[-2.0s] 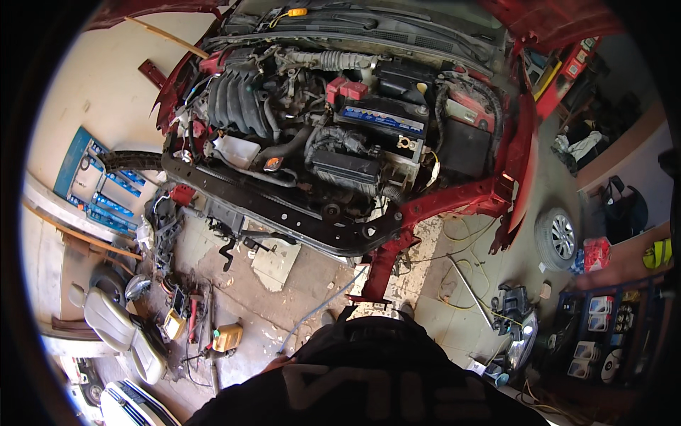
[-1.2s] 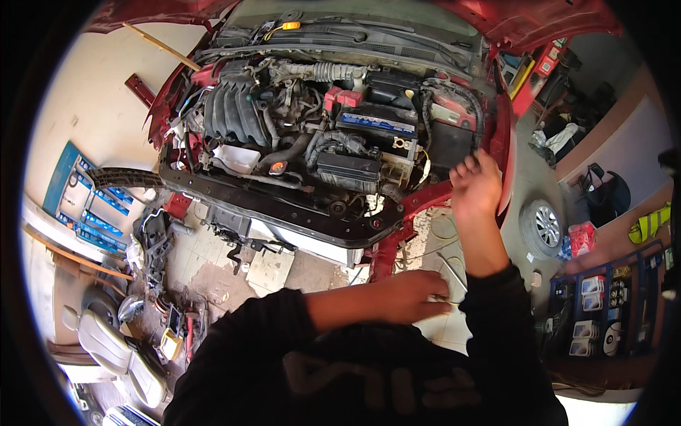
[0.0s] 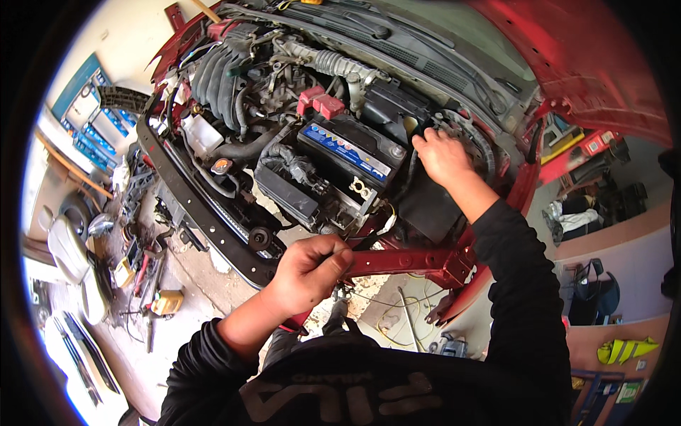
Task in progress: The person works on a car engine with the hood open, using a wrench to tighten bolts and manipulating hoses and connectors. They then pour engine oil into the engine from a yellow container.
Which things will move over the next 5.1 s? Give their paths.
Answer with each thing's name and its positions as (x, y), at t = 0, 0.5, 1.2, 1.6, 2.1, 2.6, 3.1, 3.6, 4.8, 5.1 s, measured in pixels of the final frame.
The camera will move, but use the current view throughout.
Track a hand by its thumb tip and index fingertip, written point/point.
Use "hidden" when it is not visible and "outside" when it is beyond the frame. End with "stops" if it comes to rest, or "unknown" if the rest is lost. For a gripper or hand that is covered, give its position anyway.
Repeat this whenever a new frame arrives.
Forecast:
black taped wiring harness with connector: (414, 160) (418, 112) (404, 96) (411, 93) (408, 98) (409, 97) (413, 94) (412, 91) (403, 93) (394, 85)
left hand: (346, 254)/(346, 268) (347, 206)/(350, 222) (346, 123)/(345, 119) (365, 78)/(377, 69) (372, 80)/(381, 74) (382, 82)/(380, 75) (379, 66)/(380, 70) (381, 70)/(380, 73) (385, 71)/(380, 80) (384, 71)/(379, 84)
right hand: (426, 151)/(421, 142) (429, 111)/(440, 108) (421, 109)/(436, 109) (426, 109)/(441, 112) (428, 111)/(441, 113) (426, 109)/(440, 111) (429, 113)/(440, 116) (429, 111)/(439, 115) (400, 110)/(408, 81) (385, 99)/(395, 74)

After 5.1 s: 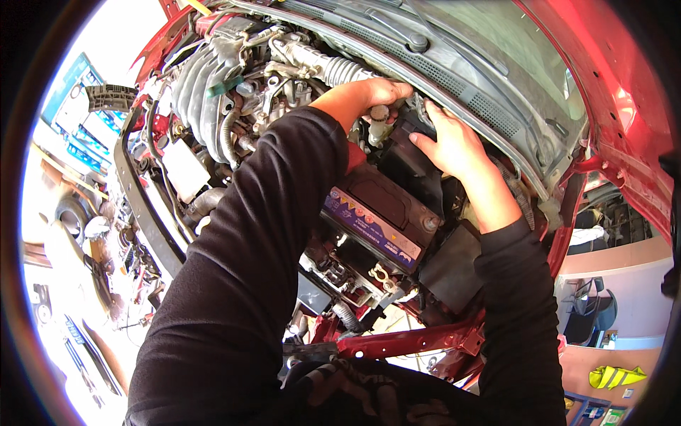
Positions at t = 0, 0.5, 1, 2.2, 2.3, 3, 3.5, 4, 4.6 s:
black taped wiring harness with connector: (427, 115) (427, 116) (428, 117) (433, 113) (433, 113) (439, 111) (433, 113) (433, 114) (449, 136)
left hand: (414, 92)/(406, 106) (413, 92)/(404, 111) (419, 93)/(409, 107) (423, 100)/(431, 97) (424, 102)/(428, 98) (425, 105)/(429, 99) (425, 105)/(429, 97) (423, 106)/(426, 101) (415, 98)/(420, 99)
right hand: (415, 135)/(430, 100) (414, 131)/(430, 106) (417, 126)/(430, 109) (417, 118)/(435, 110) (416, 122)/(433, 109) (429, 113)/(438, 97) (421, 116)/(433, 98) (422, 120)/(434, 97) (466, 167)/(470, 148)

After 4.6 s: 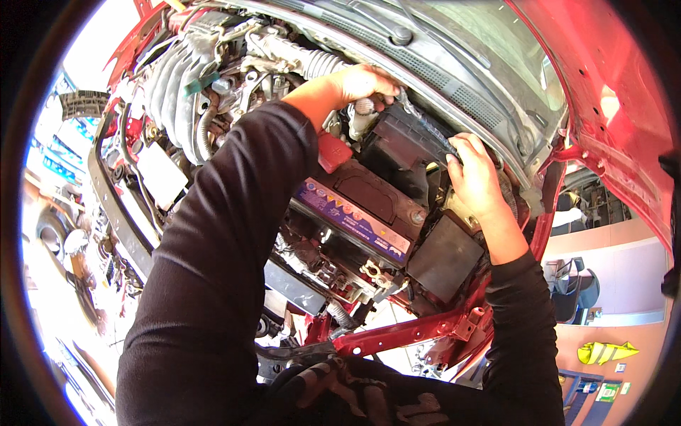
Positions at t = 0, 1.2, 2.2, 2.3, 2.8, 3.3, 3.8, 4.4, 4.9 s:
black taped wiring harness with connector: (431, 128) (438, 134) (443, 128) (446, 128) (441, 123) (444, 127) (448, 140) stops
left hand: (397, 91)/(401, 91) (403, 116)/(407, 100) (415, 116)/(412, 108) (419, 121)/(418, 112) (434, 152)/(446, 131) (439, 162)/(445, 144) (422, 126)/(429, 115) (415, 125)/(419, 114) (423, 127)/(421, 115)
right hand: (449, 159)/(452, 139) (455, 163)/(466, 156) (464, 151)/(466, 149) (464, 150)/(466, 149) (463, 149)/(466, 145) (473, 171)/(469, 167) (479, 171)/(471, 162) (462, 171)/(467, 168) (481, 177)/(472, 171)

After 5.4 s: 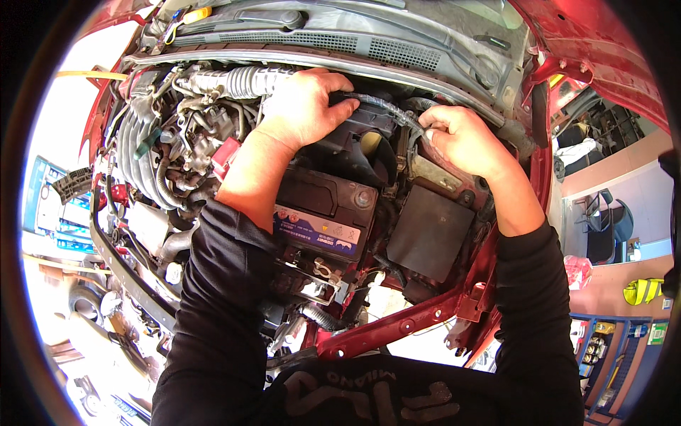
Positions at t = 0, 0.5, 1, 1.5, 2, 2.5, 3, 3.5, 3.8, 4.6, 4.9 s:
black taped wiring harness with connector: (385, 105) (378, 103) (371, 96) (372, 90) (372, 98) (376, 103) (377, 105) (370, 105) (355, 99) (329, 89) (329, 92)
left hand: (353, 102)/(347, 89) (308, 99)/(322, 80) (308, 88)/(307, 75) (316, 87)/(318, 78) (311, 84)/(309, 77) (294, 83)/(311, 68) (300, 82)/(317, 70) (299, 82)/(317, 71) (314, 83)/(322, 72) stops
right hand: (432, 135)/(424, 124) (424, 136)/(422, 126) (416, 125)/(425, 125) (420, 120)/(430, 125) (427, 132)/(427, 124) (441, 141)/(434, 130) (436, 135)/(429, 125) (418, 134)/(424, 124) (364, 126)/(367, 85) (323, 100)/(336, 74) (323, 101)/(336, 72)

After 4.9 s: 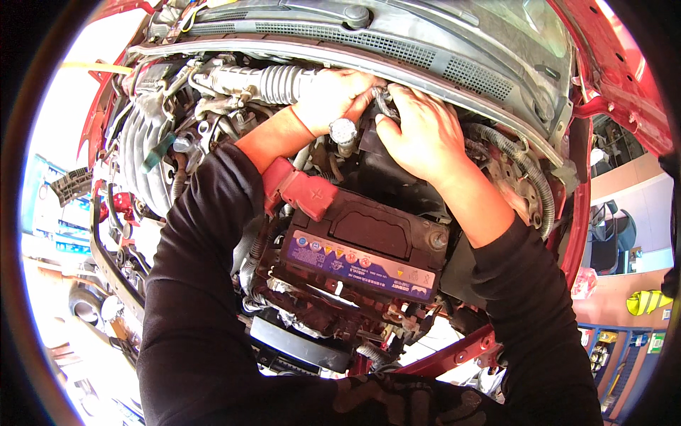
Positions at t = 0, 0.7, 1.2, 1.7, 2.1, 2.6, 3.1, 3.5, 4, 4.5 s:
black taped wiring harness with connector: (386, 106) (389, 105) (528, 196) (499, 221) (480, 222) (470, 214) (456, 208) (462, 188) (456, 163) (457, 164)
left hand: (370, 92)/(381, 83) (371, 93)/(376, 77) (306, 127)/(316, 116) (468, 216)/(481, 184) (459, 208)/(474, 182) (440, 206)/(444, 187) (447, 218)/(442, 192) (456, 196)/(449, 186) (448, 182)/(437, 175) (448, 184)/(438, 178)
right hand: (383, 117)/(396, 85) (388, 117)/(392, 84) (529, 215)/(534, 196) (508, 248)/(508, 236) (493, 253)/(493, 239) (487, 227)/(478, 224) (466, 194)/(463, 206) (463, 177)/(466, 183) (456, 158)/(448, 167) (444, 167)/(439, 168)

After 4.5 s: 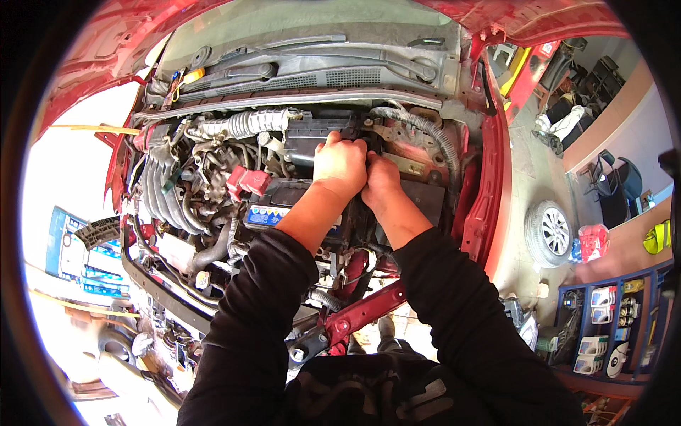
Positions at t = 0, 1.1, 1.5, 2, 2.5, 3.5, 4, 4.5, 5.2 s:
left hand: (362, 159)/(355, 158) (374, 132)/(370, 140) (377, 129)/(374, 126) (364, 123)/(355, 118) (368, 114)/(357, 110) (363, 116)/(355, 107) (360, 112)/(352, 106) (361, 112)/(354, 104) (375, 110)/(361, 110)

